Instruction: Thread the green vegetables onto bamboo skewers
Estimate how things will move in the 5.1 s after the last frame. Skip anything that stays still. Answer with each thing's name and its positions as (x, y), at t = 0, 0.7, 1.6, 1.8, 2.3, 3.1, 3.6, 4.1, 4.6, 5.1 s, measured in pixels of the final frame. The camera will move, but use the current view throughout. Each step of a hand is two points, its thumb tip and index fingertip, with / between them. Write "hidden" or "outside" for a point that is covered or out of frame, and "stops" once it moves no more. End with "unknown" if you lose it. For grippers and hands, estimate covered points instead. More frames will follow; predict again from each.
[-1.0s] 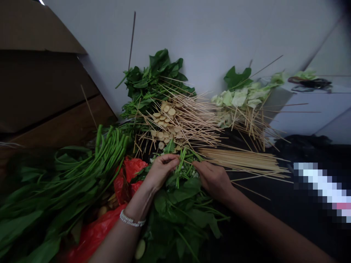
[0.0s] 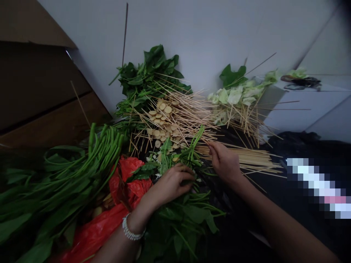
bamboo skewer with several green sprigs: (196, 142) (183, 155) (181, 157) (181, 157) (182, 159) (196, 142) (197, 141) (196, 146) (182, 156) (183, 157)
leafy green sprig: (188, 187) (164, 159) (169, 165) (170, 167) (171, 168) (184, 148) (186, 145) (185, 153) hidden hidden
leafy green sprig: hidden hidden hidden hidden hidden hidden (183, 185) (163, 160) (169, 166) (171, 167)
left hand: (193, 184)/(199, 182) (163, 148)/(162, 146) (171, 152)/(170, 150) (172, 153)/(171, 151) (176, 156)/(173, 154) (172, 152)/(170, 147) (190, 180)/(195, 178) (165, 151)/(165, 144) (173, 154)/(172, 150) (174, 154)/(173, 151)
right hand: (211, 148)/(206, 144) (198, 163)/(192, 160) (198, 164)/(190, 162) (197, 164)/(190, 162) (196, 165)/(190, 163) (209, 152)/(204, 147) (211, 149)/(206, 145) (208, 153)/(203, 150) (199, 163)/(192, 160) (199, 164)/(192, 160)

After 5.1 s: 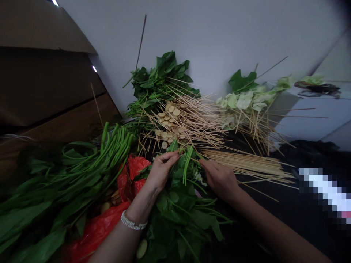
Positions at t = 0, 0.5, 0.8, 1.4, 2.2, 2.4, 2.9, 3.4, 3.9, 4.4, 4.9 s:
bamboo skewer with several green sprigs: (190, 159) (189, 160) (200, 148) (205, 144) (188, 159) stops
leafy green sprig: (178, 168) (179, 170) (192, 154) (195, 150) hidden hidden hidden hidden hidden hidden hidden
leafy green sprig: hidden hidden hidden (199, 200) (174, 163) (176, 164) (176, 166) (178, 167) (178, 167) (178, 168) (178, 170)
left hand: (181, 156)/(180, 153) (184, 158)/(182, 156) (185, 158)/(182, 156) (202, 204)/(205, 195) (175, 153)/(173, 147) (178, 155)/(177, 150) (178, 155)/(176, 152) (182, 158)/(180, 153) (180, 156)/(178, 152) (180, 157)/(178, 153) (182, 159)/(179, 148)
right hand: (206, 167)/(199, 162) (205, 169)/(196, 164) (215, 157)/(209, 153) (220, 152)/(215, 148) (206, 167)/(198, 165) (205, 168)/(198, 165) (206, 167)/(197, 164) (205, 166)/(198, 164) (205, 167)/(198, 164) stops

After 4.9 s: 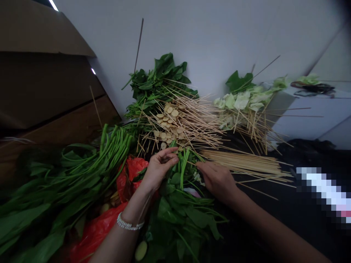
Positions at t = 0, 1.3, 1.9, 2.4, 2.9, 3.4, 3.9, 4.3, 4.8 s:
bamboo skewer with several green sprigs: (186, 161) (209, 139) (205, 142) (213, 141) (188, 159) (187, 160) (188, 160) (187, 160) (185, 162)
leafy green sprig: (177, 171) (198, 135) (193, 141) (199, 145) hidden hidden hidden hidden hidden
leafy green sprig: hidden hidden (199, 204) (172, 167) (175, 166) (175, 166) (176, 166) (176, 167) (177, 172)
left hand: (180, 159)/(177, 149) (196, 183)/(196, 183) (204, 207)/(205, 204) (175, 155)/(174, 154) (176, 156)/(173, 153) (177, 157)/(174, 153) (178, 158)/(175, 154) (179, 159)/(176, 156) (181, 164)/(180, 159)
right hand: (203, 169)/(195, 167) (222, 150)/(217, 146) (218, 153)/(212, 149) (225, 151)/(219, 147) (205, 167)/(197, 164) (206, 168)/(197, 164) (207, 168)/(197, 163) (206, 168)/(196, 164) (202, 170)/(194, 166)

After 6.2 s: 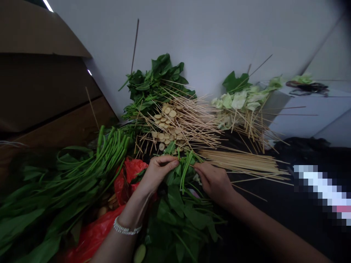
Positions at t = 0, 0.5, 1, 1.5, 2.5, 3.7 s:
bamboo skewer with several green sprigs: (187, 164) (218, 139) (212, 143) (190, 161) (187, 163) (169, 150)
leafy green sprig: (176, 174) (193, 139) (183, 150) hidden hidden hidden
left hand: (180, 162)/(178, 160) (195, 184)/(197, 184) (188, 178)/(190, 177) (160, 150)/(160, 145) (177, 159)/(174, 155) (151, 146)/(151, 143)
right hand: (198, 170)/(192, 169) (226, 147)/(220, 145) (221, 151)/(214, 149) (204, 168)/(196, 166) (201, 169)/(194, 167) (211, 163)/(207, 170)

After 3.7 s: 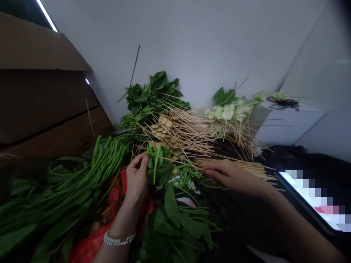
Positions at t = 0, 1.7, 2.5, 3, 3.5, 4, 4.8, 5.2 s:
bamboo skewer with several green sprigs: (167, 160) (222, 102) stops
thin bamboo skewer: hidden hidden (214, 167) (204, 161) (199, 161) (201, 162) (196, 163) (193, 167)
handful of green leaves: (184, 216) (184, 216) (184, 216) (187, 214) (182, 178) (174, 179) stops
left hand: (149, 156)/(149, 153) (165, 162)/(164, 158) (174, 166)/(173, 163) (191, 239)/(204, 204) (177, 182)/(182, 183) (161, 162)/(163, 155) (181, 184)/(183, 185) (177, 169)/(177, 167)
right hand: (205, 171)/(202, 178) (235, 118)/(234, 119) (228, 176)/(227, 180) (209, 165)/(208, 167) (207, 164)/(202, 163) (212, 169)/(205, 163) (208, 171)/(200, 165) (207, 174)/(198, 166)

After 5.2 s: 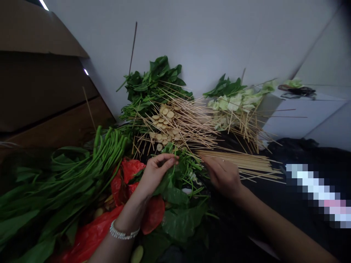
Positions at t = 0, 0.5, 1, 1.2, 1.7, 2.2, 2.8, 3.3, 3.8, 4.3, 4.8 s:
thin bamboo skewer: (194, 158) (191, 161) (189, 162) (189, 163) (190, 165) (196, 157) (193, 158) (188, 162) (188, 163) stops
leafy green sprig: (174, 174) (176, 174) (177, 174) (177, 175) (179, 177) (190, 184) (187, 181) (187, 185) (187, 186) stops
leafy green sprig: hidden hidden hidden hidden hidden hidden (153, 161) (172, 176) (172, 176) (173, 179) (177, 179)
left hand: (178, 160)/(178, 158) (179, 159)/(181, 157) (180, 161)/(182, 159) (180, 161)/(182, 161) (184, 164)/(182, 160) (158, 148)/(163, 149) (153, 147)/(153, 142) (175, 158)/(174, 153) (177, 160)/(176, 155) (179, 163)/(177, 157) (180, 163)/(177, 161)
right hand: (209, 165)/(200, 157) (206, 169)/(196, 162) (205, 169)/(196, 163) (205, 170)/(196, 164) (202, 170)/(194, 165) (207, 165)/(201, 160) (206, 166)/(200, 161) (204, 170)/(196, 164) stops

